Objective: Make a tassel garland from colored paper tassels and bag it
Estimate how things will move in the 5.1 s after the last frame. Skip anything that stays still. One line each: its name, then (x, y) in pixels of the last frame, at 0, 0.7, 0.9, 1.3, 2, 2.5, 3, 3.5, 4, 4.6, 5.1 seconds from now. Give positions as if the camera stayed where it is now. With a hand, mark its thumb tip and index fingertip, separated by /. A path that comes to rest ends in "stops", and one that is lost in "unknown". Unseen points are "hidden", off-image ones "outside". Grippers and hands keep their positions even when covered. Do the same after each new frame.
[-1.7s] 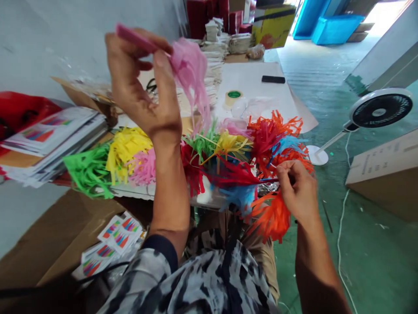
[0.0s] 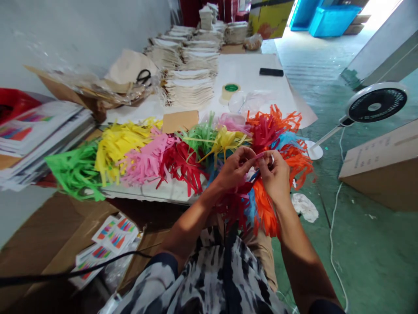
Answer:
tassel garland on white string: (252, 199) (249, 199) (249, 198) (250, 200) (249, 200) (248, 196) (248, 191) (249, 191) (249, 193) (251, 196) (248, 191)
pink paper tassel: (244, 176) (236, 178) (236, 179) (236, 181) (236, 179) (236, 169) (238, 167) (239, 170) (240, 174) (238, 191) (239, 177)
left hand: (260, 159)/(255, 159) (250, 147)/(247, 157) (250, 148)/(247, 157) (258, 161)/(244, 154) (262, 157)/(246, 153) (254, 144)/(238, 144) (246, 139)/(244, 144) (247, 143)/(244, 148) (254, 145)/(250, 147) (261, 159)/(260, 147) (225, 157)/(229, 158)
right hand: (258, 156)/(258, 160) (257, 160)/(254, 141) (252, 161)/(252, 139) (250, 164)/(250, 138) (249, 164)/(247, 139) (249, 154)/(250, 142) (260, 150)/(257, 152) (253, 151)/(252, 154) (253, 152)/(253, 155) (260, 149)/(259, 152) (266, 146)/(266, 150)

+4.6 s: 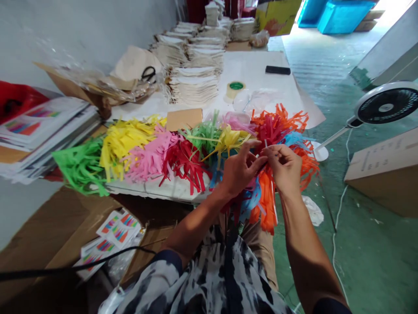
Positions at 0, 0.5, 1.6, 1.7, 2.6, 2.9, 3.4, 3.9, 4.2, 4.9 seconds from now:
pink paper tassel: (242, 192) (243, 178) (243, 182) (242, 181) (239, 183) (239, 183) (239, 184) (239, 183) (240, 184) (243, 185)
yellow paper tassel: (230, 140) (236, 140) (248, 157) (247, 157) (247, 156) (249, 155) (250, 155) (250, 156) (251, 158) (251, 164)
left hand: (266, 160)/(265, 147) (229, 157)/(233, 157) (268, 155)/(260, 150) (267, 155)/(259, 151) (262, 147)/(256, 148) (262, 145)/(254, 147) (260, 143)/(253, 146) (261, 146)/(254, 148) (263, 147)/(256, 149) (266, 150)/(263, 149)

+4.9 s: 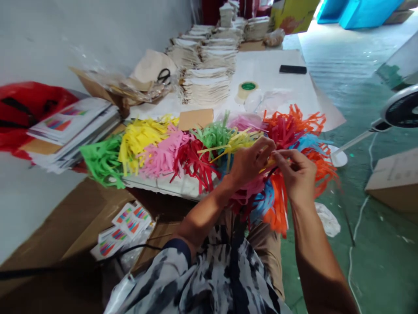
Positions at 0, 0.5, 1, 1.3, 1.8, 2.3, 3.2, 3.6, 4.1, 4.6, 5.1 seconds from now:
tassel garland on white string: (263, 195) (257, 188) (256, 189) (258, 189) (258, 190) (257, 195) (258, 193) (258, 193) (259, 194) stops
pink paper tassel: (251, 187) (245, 181) (244, 182) (245, 182) (244, 184) (242, 189) stops
yellow paper tassel: (260, 166) (252, 161) (250, 161) (251, 162) (252, 163) (243, 175) hidden hidden hidden hidden hidden
light green paper tassel: (216, 135) (216, 135) (214, 134) (210, 119) (226, 103) (247, 161) (244, 164) (244, 165) (252, 160) (253, 158) (255, 163)
left hand: (277, 151)/(274, 151) (203, 141)/(207, 141) (205, 140)/(203, 140) (197, 115)/(197, 107) (229, 126)/(232, 125) (267, 143)/(266, 142) (270, 158)/(270, 154) (266, 154)/(267, 152) (266, 154)/(262, 151) (268, 151)/(262, 150) (276, 150)/(269, 152)
right hand: (273, 155)/(272, 157) (282, 150)/(279, 152) (279, 150)/(276, 152) (278, 151)/(275, 154) (276, 152)/(273, 154) (260, 159)/(260, 161) (268, 156)/(265, 157) (268, 156)/(265, 156) (271, 153)/(269, 153) (267, 156)/(265, 159) (271, 156)/(267, 159)

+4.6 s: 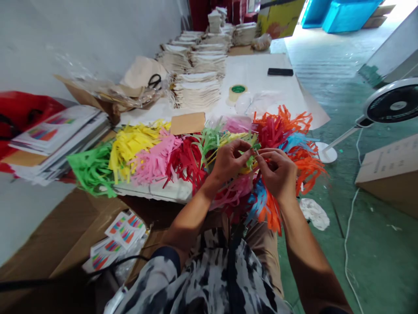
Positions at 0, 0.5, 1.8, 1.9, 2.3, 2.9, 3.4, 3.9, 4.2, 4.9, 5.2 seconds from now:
tassel garland on white string: (252, 194) (254, 194) (261, 210) (259, 212) (262, 213) (261, 212) (256, 208) stops
pink paper tassel: (236, 190) (237, 190) (258, 215) (257, 218) (258, 216) (258, 217) (259, 214) stops
light green paper tassel: (244, 159) (247, 164) (241, 190) (235, 193) (242, 196) (239, 194) (235, 197) (234, 196) stops
orange paper tassel: hidden hidden hidden (302, 166) (307, 167) (305, 158) (268, 170) (260, 168) (260, 170) stops
left hand: (257, 152)/(252, 150) (265, 150)/(259, 153) (254, 199)/(239, 195) (262, 176)/(250, 178) (292, 165)/(295, 160) (286, 142)/(289, 141) (285, 158)/(277, 156) (275, 155)/(272, 153) (274, 157)/(271, 153) (269, 159)/(268, 155) (266, 158)/(266, 156)
right hand: (257, 156)/(256, 159) (261, 156)/(258, 159) (300, 177)/(296, 179) (294, 182)/(290, 184) (285, 185)/(280, 190) (290, 180)/(286, 184) (272, 167)/(270, 169) (266, 167)/(265, 168) stops

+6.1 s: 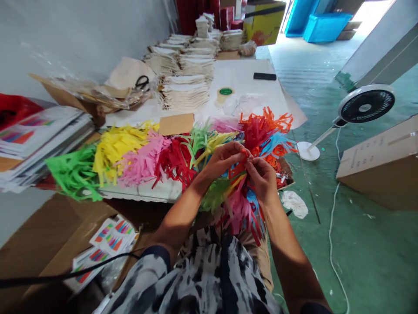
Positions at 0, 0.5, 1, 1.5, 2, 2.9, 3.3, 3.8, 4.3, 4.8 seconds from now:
tassel garland on white string: (238, 201) (239, 192) (240, 194) (241, 194) (244, 196) (242, 197) (241, 199) (238, 198) (241, 196) (247, 194)
pink paper tassel: (238, 206) (240, 199) (242, 200) (242, 200) (242, 201) (241, 205) (241, 206) (241, 209) (242, 205) (251, 200)
light green paper tassel: (216, 193) (217, 185) (219, 187) (219, 188) (222, 190) (226, 191) (224, 194) (220, 189) (221, 186) (227, 189)
orange paper tassel: (239, 166) (232, 160) (234, 165) (237, 165) (244, 167) (246, 173) (243, 174) (240, 171) (241, 169) hidden
light blue paper tassel: (277, 141) (277, 141) (277, 141) (277, 141) (277, 141) (277, 141) (283, 140) (284, 122) (244, 154) (250, 162)
left hand: (248, 155)/(245, 156) (239, 142)/(235, 140) (242, 154)/(239, 145) (247, 152)/(248, 145) (251, 154)/(250, 155) (264, 150)/(261, 155) (267, 155)/(262, 157) (269, 112)/(268, 110) (254, 145)/(257, 140) (261, 164)/(261, 163)
right hand: (245, 163)/(247, 166) (247, 154)/(247, 157) (242, 157)/(242, 161) (246, 154)/(246, 159) (248, 161)/(250, 154) (261, 177)/(259, 180) (255, 177)/(253, 180) (255, 176)/(253, 178) (259, 168)/(259, 172) (264, 161)/(263, 162)

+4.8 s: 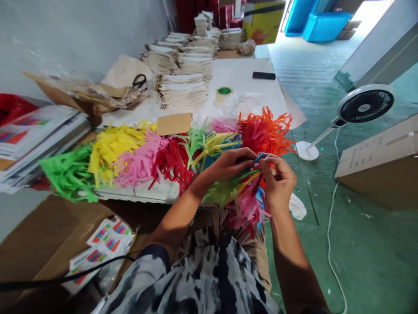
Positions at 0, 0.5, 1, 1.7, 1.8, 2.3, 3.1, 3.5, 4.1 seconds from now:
pink paper tassel: (248, 201) (247, 203) (247, 204) (248, 208) (248, 208) (248, 208) (254, 207) (257, 208) (256, 210)
yellow paper tassel: (235, 189) (234, 191) (234, 191) (233, 195) (234, 195) (233, 194) (237, 194) (238, 197) (237, 199)
light blue paper tassel: (247, 164) (244, 164) (243, 164) (243, 163) (243, 163) (244, 165) (248, 172) stops
left hand: (259, 165)/(259, 164) (254, 163)/(256, 164) (253, 162)/(252, 160) (248, 159)/(248, 157) (248, 161)/(248, 159) (259, 161)/(255, 156) (251, 151)/(252, 151) (249, 158)/(248, 159) (247, 149)/(246, 151)
right hand: (262, 162)/(261, 163) (258, 163)/(256, 163) (257, 163)/(256, 163) (249, 166)/(248, 169) (249, 166)/(249, 169) (251, 165)/(250, 168) (269, 165)/(266, 167) (270, 166)/(266, 169) (266, 168)/(264, 171)

